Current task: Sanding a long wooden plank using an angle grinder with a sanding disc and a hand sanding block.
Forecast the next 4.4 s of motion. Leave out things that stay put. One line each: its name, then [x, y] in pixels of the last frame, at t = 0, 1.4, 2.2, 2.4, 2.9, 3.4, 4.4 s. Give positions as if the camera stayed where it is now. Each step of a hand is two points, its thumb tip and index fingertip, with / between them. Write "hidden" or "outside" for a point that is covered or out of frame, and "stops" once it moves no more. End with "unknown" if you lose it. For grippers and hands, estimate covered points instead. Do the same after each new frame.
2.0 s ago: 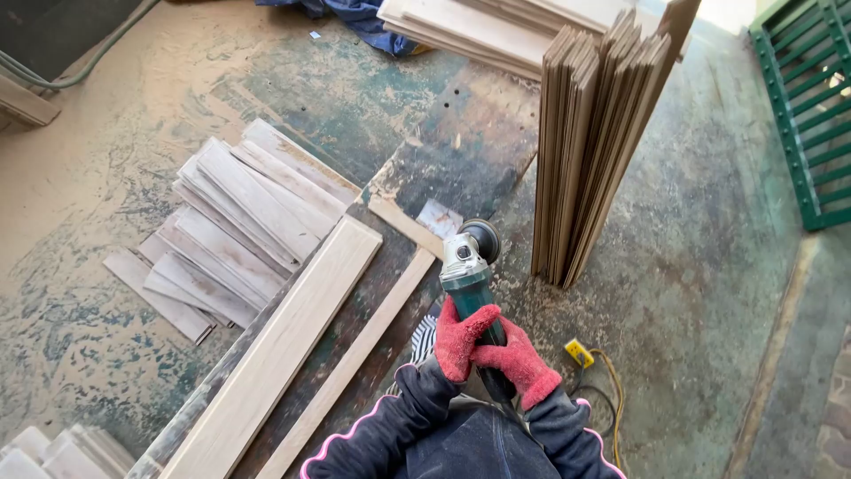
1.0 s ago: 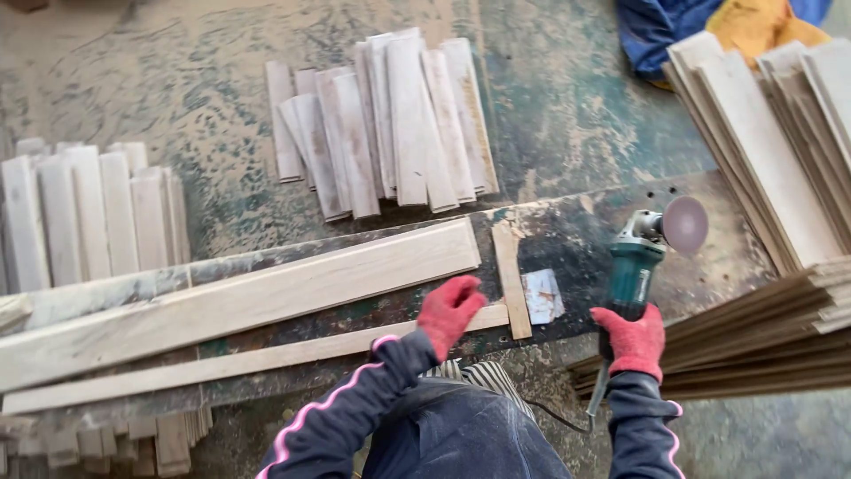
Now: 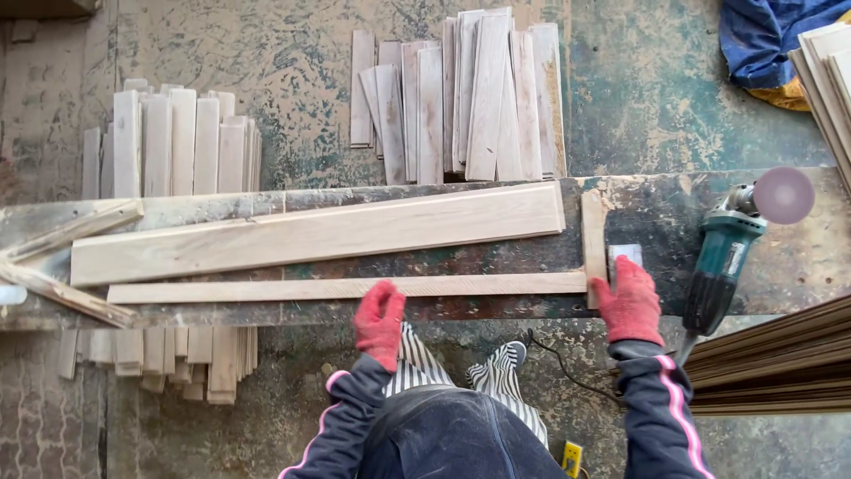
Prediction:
small pale blue sanding pad: [625, 263] [293, 203] [457, 166] [304, 200] [326, 200] [310, 209] [370, 156]
long wide pale wooden plank: [322, 233] [306, 227] [302, 223] stops
left hand: [402, 295]/[389, 282] [282, 217]/[266, 197] [280, 214]/[263, 193] stops
right hand: [596, 281]/[619, 257] [299, 255]/[313, 227] [487, 211]/[512, 199] [314, 254]/[335, 232] [351, 260]/[352, 234] [337, 247]/[344, 240] [413, 199]/[419, 203]

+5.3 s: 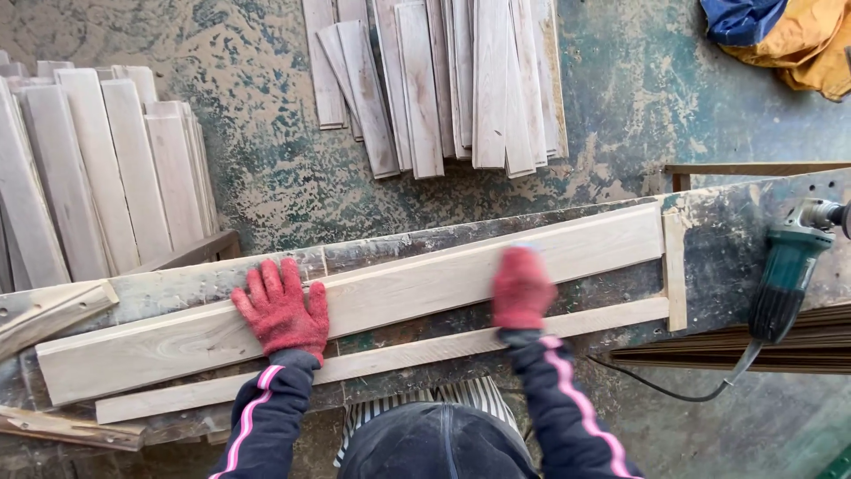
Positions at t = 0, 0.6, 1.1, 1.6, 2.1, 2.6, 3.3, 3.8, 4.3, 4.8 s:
small pale blue sanding pad: [524, 251] [382, 298] [597, 240] [632, 225] [660, 230] [655, 242] [590, 242] [545, 241] [473, 258] [286, 324]
long wide pale wooden plank: [359, 298] [362, 299] [354, 302] [363, 300] [367, 296] [369, 299] [379, 299] [369, 299] [369, 302] [356, 307]
left hand: [323, 287]/[289, 261] [326, 287]/[291, 260] [324, 284]/[295, 260] [326, 286]/[295, 262] [327, 280]/[297, 257] [333, 281]/[306, 258] [331, 289]/[298, 261] [329, 289]/[297, 265] [319, 293]/[288, 268] [202, 328]/[161, 310]
right hand: [499, 258]/[501, 269] [392, 305]/[395, 306] [580, 239]/[584, 236] [618, 225]/[627, 223] [648, 234]/[653, 232] [651, 230]/[656, 231] [557, 254]/[568, 237] [520, 261]/[525, 242] [463, 283]/[459, 264] [288, 346]/[282, 325]

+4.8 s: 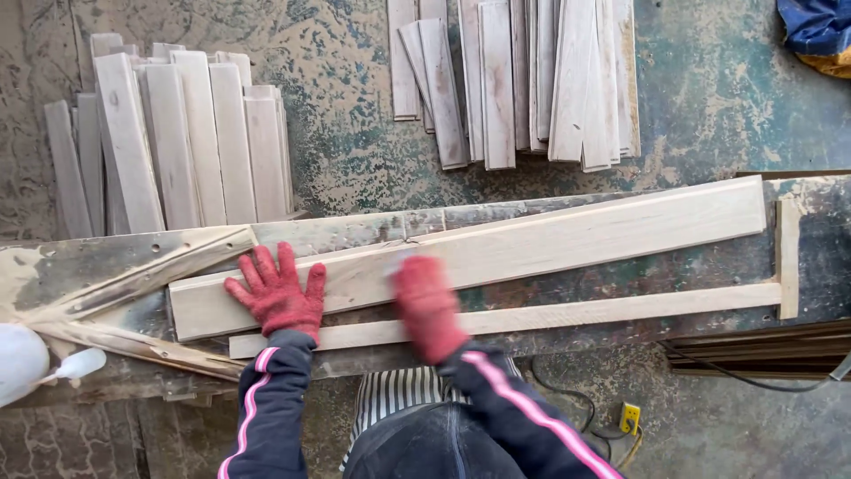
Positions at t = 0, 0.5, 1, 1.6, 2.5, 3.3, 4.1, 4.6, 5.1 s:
small pale blue sanding pad: [406, 266] [486, 237] [480, 243] [407, 263] [623, 231] [508, 255] [571, 221] [528, 225] [451, 225]
long wide pale wooden plank: [465, 258] [447, 254] [441, 258] [450, 254] [452, 256] [453, 254] [452, 258] [444, 255] [442, 248]
left hand: [323, 265]/[284, 246] [315, 261]/[279, 238] [315, 263]/[281, 240] [317, 264]/[283, 242] [317, 264]/[282, 241] [315, 263]/[280, 240] [317, 268]/[281, 244] [308, 266]/[274, 243] [302, 259]/[277, 238]
right hand: [406, 288]/[403, 266] [469, 253]/[478, 238] [467, 257]/[475, 240] [414, 283]/[408, 269] [587, 237]/[599, 228] [508, 272]/[513, 256] [546, 241]/[558, 225] [502, 246]/[507, 231] [445, 247]/[441, 227]

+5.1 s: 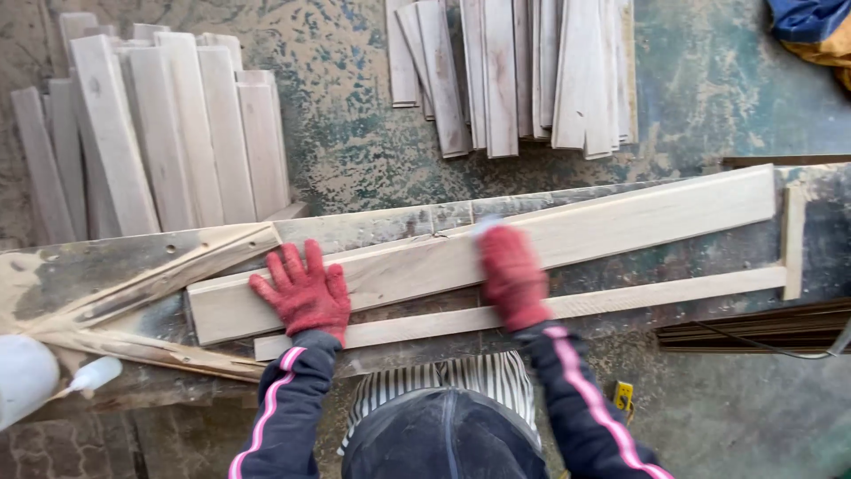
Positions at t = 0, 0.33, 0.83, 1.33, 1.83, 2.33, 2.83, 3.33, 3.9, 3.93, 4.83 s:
small pale blue sanding pad: [491, 232] [480, 266] [611, 242] [619, 230] [529, 265] [556, 263] [673, 253] [732, 250] [745, 229] [742, 230] [607, 246]
long wide pale wooden plank: [481, 255] [484, 259] [470, 263] [483, 256] [502, 267] [493, 274] [496, 283] [510, 279] [522, 274] [519, 275] [513, 273]
left hand: [340, 267]/[311, 245] [342, 270]/[313, 246] [431, 243]/[410, 232] [453, 239]/[444, 231] [456, 254]/[446, 239] [520, 256]/[515, 239] [534, 256]/[531, 243] [543, 256]/[536, 247] [551, 256]/[539, 254] [551, 256]/[539, 254] [543, 252]/[537, 237]
right hand: [484, 253]/[480, 233] [482, 295]/[479, 279] [616, 272]/[609, 251] [618, 275]/[600, 255] [528, 316]/[510, 293] [552, 313]/[538, 292] [654, 285]/[644, 267] [692, 276]/[688, 253] [716, 249]/[727, 226] [692, 251]/[703, 227] [595, 294]/[586, 261]

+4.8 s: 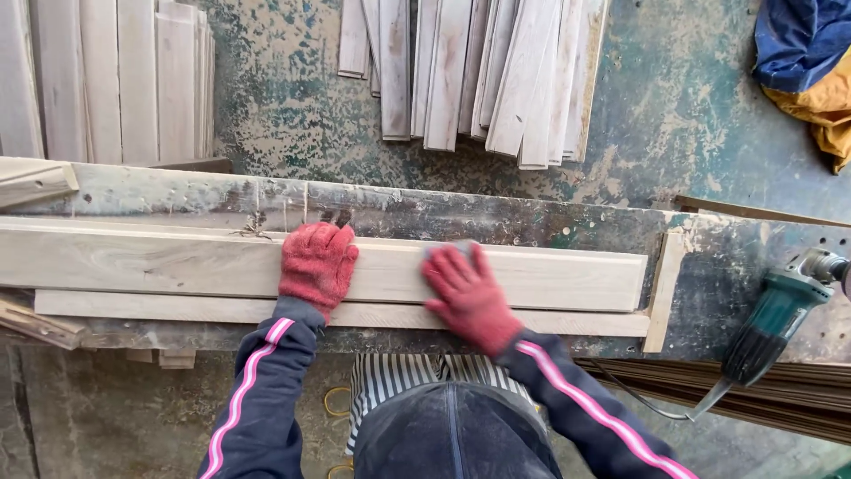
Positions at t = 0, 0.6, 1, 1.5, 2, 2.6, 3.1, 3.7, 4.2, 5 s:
small pale blue sanding pad: [451, 255] [495, 253] [383, 262] [400, 255] [479, 263] [434, 253] [581, 271] [511, 282] [600, 283] [621, 245]
long wide pale wooden plank: [312, 266] [313, 267] [321, 254] [324, 249] [333, 248] [330, 244] [285, 239] [300, 249] stops
left hand: [360, 249]/[355, 230] [356, 252]/[343, 228] [327, 245]/[327, 226] [295, 249]/[296, 220] [293, 243]/[295, 216] [299, 239]/[303, 215] [320, 241]/[315, 206] [348, 259]/[326, 214] [348, 259]/[324, 215] [364, 273]/[336, 218]
right hand: [423, 306]/[424, 267] [450, 295]/[471, 256] [342, 293]/[372, 252] [374, 267]/[386, 249] [463, 260]/[465, 257] [431, 254]/[428, 259] [545, 269]/[557, 262] [498, 286]/[501, 274] [573, 284]/[579, 276] [588, 255]/[600, 244]

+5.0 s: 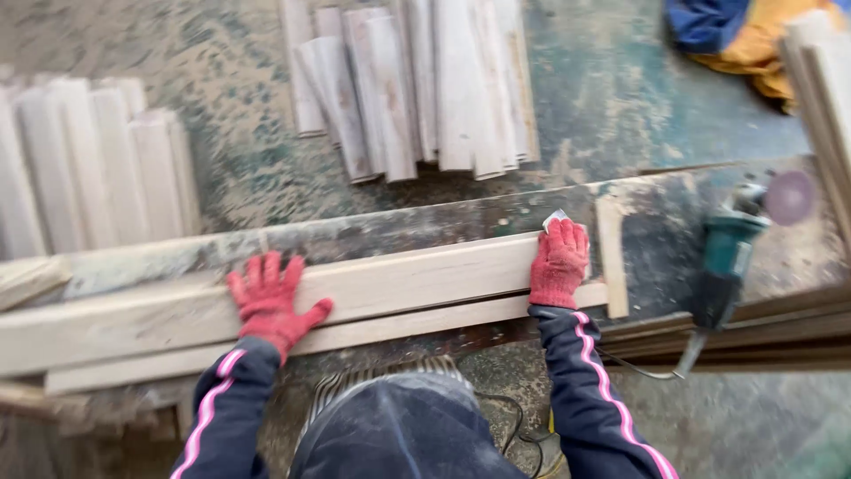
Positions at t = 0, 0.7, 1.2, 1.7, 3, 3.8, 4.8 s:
small pale blue sanding pad: [557, 224] [440, 273] [175, 320] outside [127, 329] [71, 358] outside
long wide pale wooden plank: [279, 301] [324, 241] stops
left hand: [333, 305]/[299, 262] [166, 378]/[123, 389] [55, 370]/[1, 379] [56, 363]/outside [47, 374]/[3, 374] [45, 376]/[1, 379] [42, 382]/[1, 384]
right hand: [532, 240]/[540, 227] [446, 309]/[430, 277] [204, 350]/[161, 326] outside [157, 358]/[121, 338] [83, 390]/[81, 363] outside

